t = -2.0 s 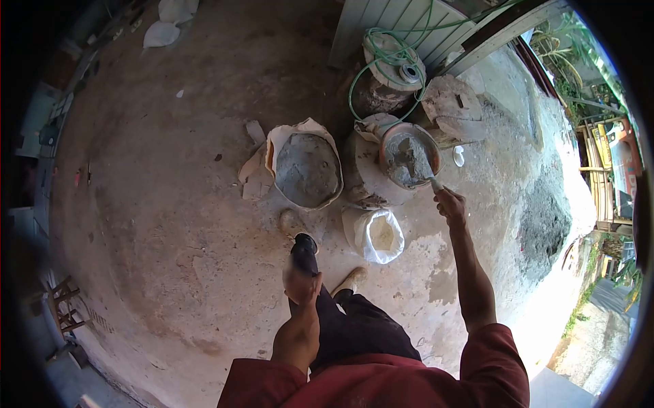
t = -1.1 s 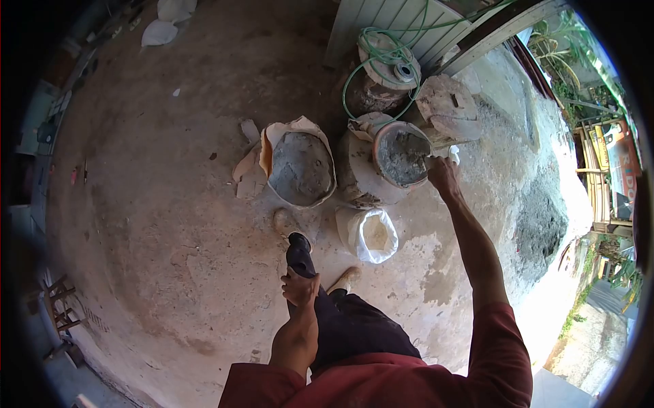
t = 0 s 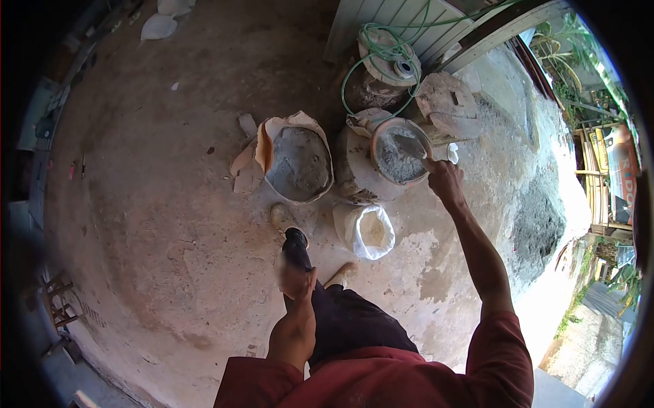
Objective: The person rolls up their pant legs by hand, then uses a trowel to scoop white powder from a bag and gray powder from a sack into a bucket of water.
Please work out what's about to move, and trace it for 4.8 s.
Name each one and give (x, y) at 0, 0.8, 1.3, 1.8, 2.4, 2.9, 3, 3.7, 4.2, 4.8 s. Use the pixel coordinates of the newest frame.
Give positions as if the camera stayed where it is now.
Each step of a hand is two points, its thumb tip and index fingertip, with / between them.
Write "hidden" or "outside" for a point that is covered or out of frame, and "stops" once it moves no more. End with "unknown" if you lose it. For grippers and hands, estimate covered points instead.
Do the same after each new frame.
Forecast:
metal trowel with pale handle: (416, 151) (429, 162) (431, 176) (399, 183) (432, 214) (382, 237) (382, 235) (370, 231) stops
left hand: (310, 269)/(284, 261) (311, 270)/(284, 262) (314, 272)/(288, 264) (315, 272)/(289, 265) (318, 277)/(291, 267) (325, 298)/(301, 283) (325, 305)/(302, 289) (320, 310)/(302, 289) stops
right hand: (434, 170)/(425, 158) (438, 190)/(439, 176) (435, 207)/(437, 196) (397, 214)/(407, 202) (424, 243)/(430, 237) (385, 251)/(387, 250) (382, 245)/(383, 244) (370, 243)/(371, 238) (365, 242)/(368, 237) (374, 250)/(375, 244)

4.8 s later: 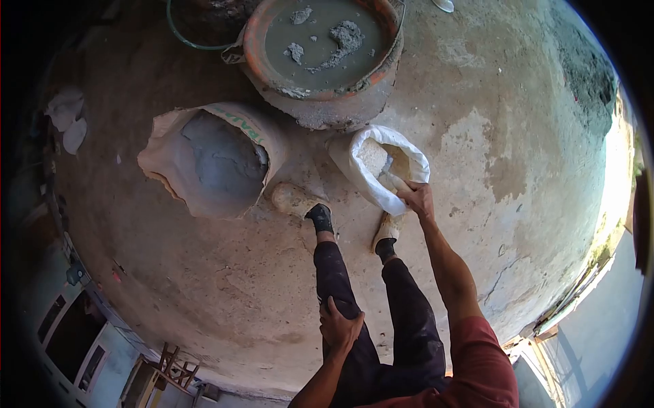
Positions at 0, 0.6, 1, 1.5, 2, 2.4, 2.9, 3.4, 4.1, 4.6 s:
metal trowel with pale handle: (384, 170) (400, 174) (416, 179) (431, 179) (460, 133) (423, 52) (369, 29) outside outside (256, 27)
left hand: (360, 311)/(328, 296) (364, 308)/(332, 295) (365, 306)/(330, 292) (358, 293)/(321, 279) (343, 273)/(303, 264) (321, 268)/(283, 260) (308, 265)/(274, 259) (303, 262)/(270, 259) (308, 258)/(275, 258) (312, 261)/(280, 263)
right hand: (400, 192)/(399, 178) (425, 203)/(425, 187) (439, 212)/(438, 195) (467, 225)/(464, 201) (507, 196)/(496, 165) (483, 85)/(474, 97) (416, 28)/(431, 38) outside outside (335, 18)/(324, 20)

